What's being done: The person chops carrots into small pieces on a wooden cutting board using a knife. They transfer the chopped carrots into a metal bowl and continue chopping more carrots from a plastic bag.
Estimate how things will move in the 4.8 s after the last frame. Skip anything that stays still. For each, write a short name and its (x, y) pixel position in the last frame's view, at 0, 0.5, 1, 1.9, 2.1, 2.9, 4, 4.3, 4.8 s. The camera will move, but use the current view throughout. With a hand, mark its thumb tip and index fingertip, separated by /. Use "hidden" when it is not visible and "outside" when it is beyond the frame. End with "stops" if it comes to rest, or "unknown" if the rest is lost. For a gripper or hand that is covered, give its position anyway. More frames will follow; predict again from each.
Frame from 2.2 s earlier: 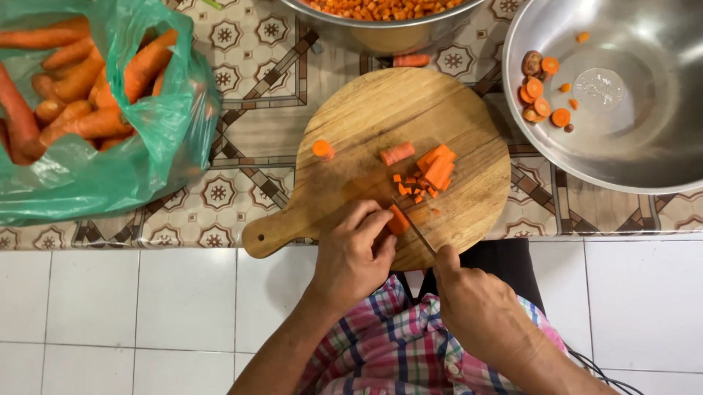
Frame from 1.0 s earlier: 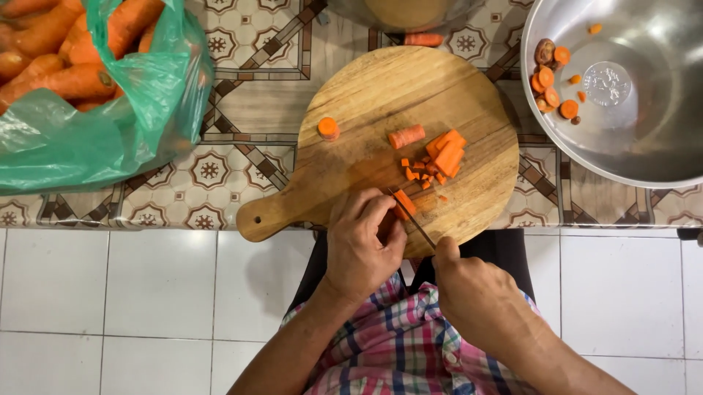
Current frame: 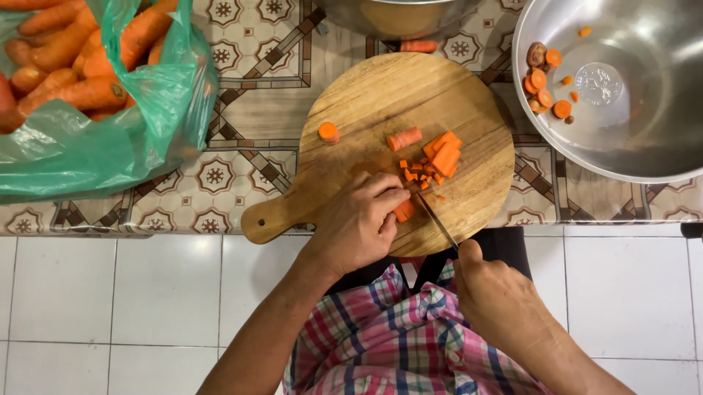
small kitchen knife: (442, 227) (430, 220) (431, 219) (418, 224) (419, 223) (422, 224) (408, 221) (425, 218) (424, 232)
flat carrot slab: (403, 210) (405, 206) (408, 205) (404, 206) (402, 209) (399, 209) (399, 209) (416, 200) hidden
left hand: (389, 217)/(406, 191) (401, 218)/(400, 193) (397, 218)/(398, 209) (397, 215)/(396, 212) (393, 217)/(393, 217) (390, 214)/(392, 206) (388, 213)/(391, 214) (396, 206)/(397, 208) (444, 167)/(446, 141)
right hand: (464, 269)/(470, 276) (459, 259)/(458, 259) (446, 257)/(458, 267) (445, 263)/(446, 271) (451, 267)/(447, 266) (434, 259)/(445, 271) (433, 267)/(433, 256) (455, 257)/(455, 250) (466, 259)/(442, 250)

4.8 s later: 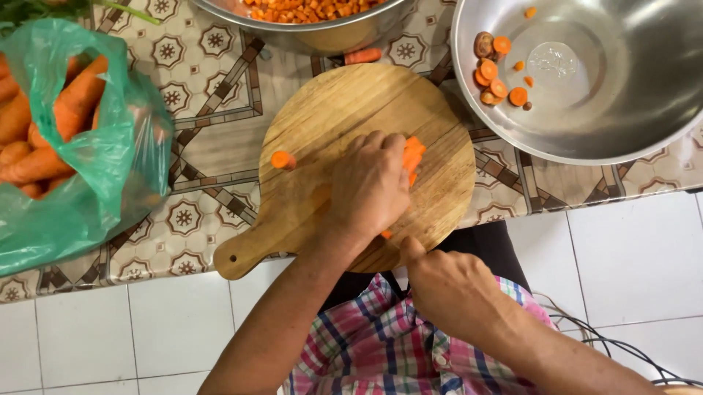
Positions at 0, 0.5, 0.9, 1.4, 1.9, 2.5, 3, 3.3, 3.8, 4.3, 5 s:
small kitchen knife: (393, 244) (399, 210) (408, 223) (390, 223) (378, 223) (380, 224) (379, 227) (375, 223) (375, 234) (386, 246) (416, 253)
flat carrot slab: (410, 160) (350, 215) (350, 215) (350, 214) (349, 218) (349, 217) (344, 219) (342, 217) (343, 221) (346, 222) (355, 220)
left hand: (405, 175)/(401, 149) (335, 224)/(342, 218) (381, 225)/(388, 193) (351, 233)/(343, 211) (349, 230)/(345, 212) (348, 229)/(343, 211) (347, 232)/(338, 217) (347, 231)/(337, 221) (343, 234)/(334, 225) (344, 234)/(336, 221) (343, 227)/(360, 202)
right hand: (437, 266)/(415, 259) (420, 235)/(431, 244) (421, 242)/(439, 246) (427, 268)/(418, 256) (419, 270)/(410, 270) (422, 274)/(411, 271) (413, 267)/(411, 275) (406, 266)/(406, 264) (403, 271)/(406, 281) (405, 281)/(415, 284) (439, 284)/(444, 293)

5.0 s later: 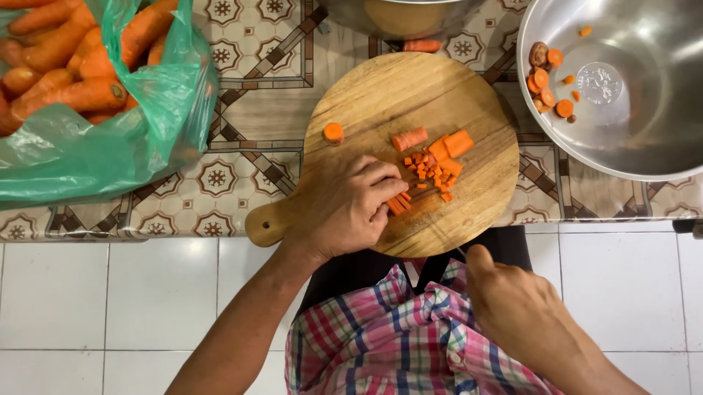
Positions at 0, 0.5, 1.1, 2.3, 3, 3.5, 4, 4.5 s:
small kitchen knife: (451, 244) (450, 221) (447, 227) (437, 219) (429, 216) (421, 207) (423, 214) (425, 216)
cylindrical carrot chunk: (410, 139) (409, 137) (421, 45) stops
left hand: (384, 208)/(405, 186) (403, 173)/(413, 154) (394, 178)/(402, 173) (408, 215)/(402, 188) (405, 215)/(404, 205) (405, 212)/(404, 197) (403, 212)/(402, 198) (400, 210)/(400, 200)
right hand: (472, 276)/(477, 285) (467, 259)/(475, 263) (462, 261)/(468, 256) (453, 255)/(461, 262) (457, 262)/(457, 264) (446, 253)/(445, 249) (439, 251)/(449, 262) (447, 258)/(454, 265)

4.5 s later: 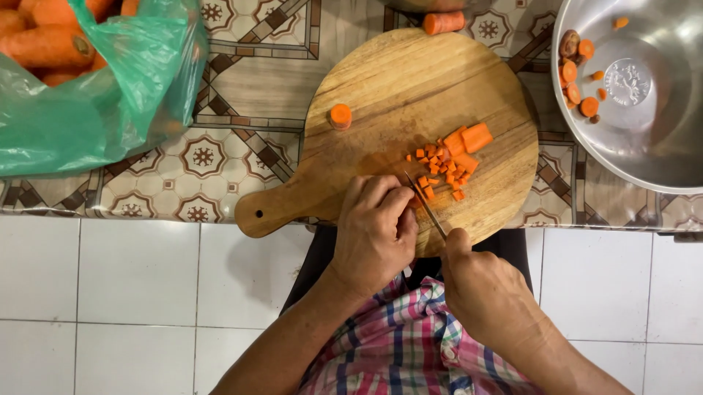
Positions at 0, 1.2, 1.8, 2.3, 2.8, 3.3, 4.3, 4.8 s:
small kitchen knife: (432, 214) (434, 215) (420, 215) (445, 208) (441, 216) (436, 221) (436, 214) (436, 212)
short carrot stub with a round cut face: (341, 116) (341, 116) (341, 116) (341, 116) (341, 116) (341, 116) (342, 132) (361, 150)
cylindrical carrot chunk: (444, 22) (444, 22) (444, 22) (444, 22) (444, 22) (446, 20) (348, 90) (363, 133)
flat carrot slab: (417, 201) (417, 195) (411, 198) (444, 180) hidden hidden hidden hidden
left hand: (408, 207)/(410, 197) (407, 208)/(407, 200) (406, 205)/(404, 201) (436, 183)/(430, 179) (470, 74)/(460, 73) (449, 29)/(429, 40) (342, 87)/(342, 97) (343, 124)/(367, 127)
right hand: (452, 260)/(460, 268) (454, 251)/(454, 264) (461, 265)/(447, 267) (461, 246)/(468, 246) (458, 253)/(468, 250) (452, 257)/(461, 256) (451, 249)/(457, 242) (447, 244)/(457, 245)

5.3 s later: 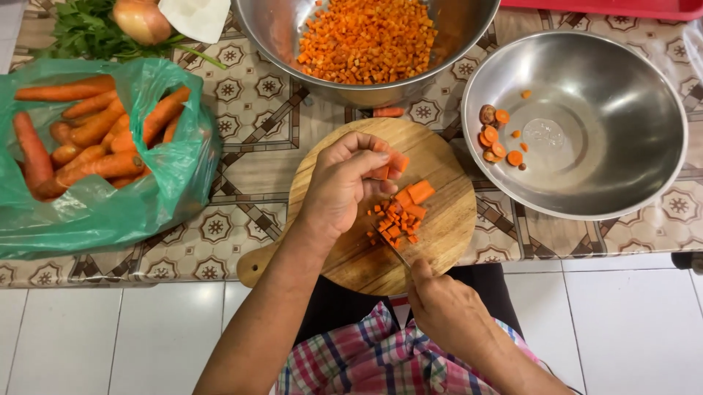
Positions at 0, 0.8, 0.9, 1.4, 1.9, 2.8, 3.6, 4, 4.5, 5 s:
small kitchen knife: (399, 255) (400, 255) (399, 254) (406, 264) (393, 265) (408, 252) (403, 250) (398, 254) (391, 254) (385, 247)
short carrot stub with a round cut face: (379, 171) (436, 163) (437, 152) (502, 166) (554, 177) stops
cylindrical carrot chunk: (392, 159) (463, 171) (461, 161) (521, 176) (572, 178) stops
flat carrot slab: (404, 199) hidden hidden hidden hidden hidden (358, 235) (367, 236) stops
left hand: (385, 157)/(383, 155) (464, 171)/(466, 170) (466, 162)/(466, 162) (516, 166)/(525, 169) (407, 189)/(402, 193) (378, 221)/(378, 212) (367, 244)/(347, 227) (367, 248)/(362, 236) stops
right hand: (411, 281)/(417, 278) (412, 278)/(422, 287) (414, 280)/(422, 285) (412, 284)/(423, 281) (422, 297)/(415, 295) (421, 270)/(429, 274) (425, 285)/(428, 288) (430, 292)/(423, 293) (424, 302)/(415, 293) (416, 288)/(408, 289)

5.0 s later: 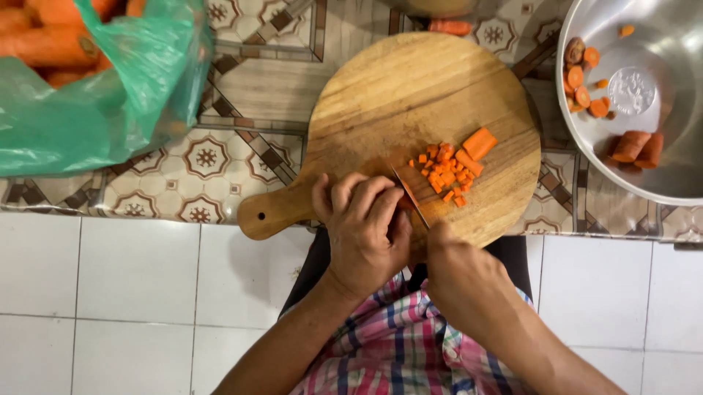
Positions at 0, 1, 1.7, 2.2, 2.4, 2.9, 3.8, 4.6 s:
small kitchen knife: (417, 208) (429, 236) (446, 229) (440, 218) (424, 218) (435, 207) (430, 212) (424, 215)
left hand: (404, 209)/(400, 193) (400, 210)/(395, 199) (390, 215)/(417, 182) (389, 221)/(383, 177) (393, 217)/(394, 180) (399, 205)/(404, 194) (396, 206)/(399, 207) (400, 202)/(400, 197)
right hand: (452, 260)/(440, 259) (458, 285)/(449, 280) (455, 272)/(466, 278) (465, 263)/(461, 269) (459, 264)/(449, 267) (444, 247)/(454, 260) (445, 255)/(453, 267) (436, 253)/(445, 270)

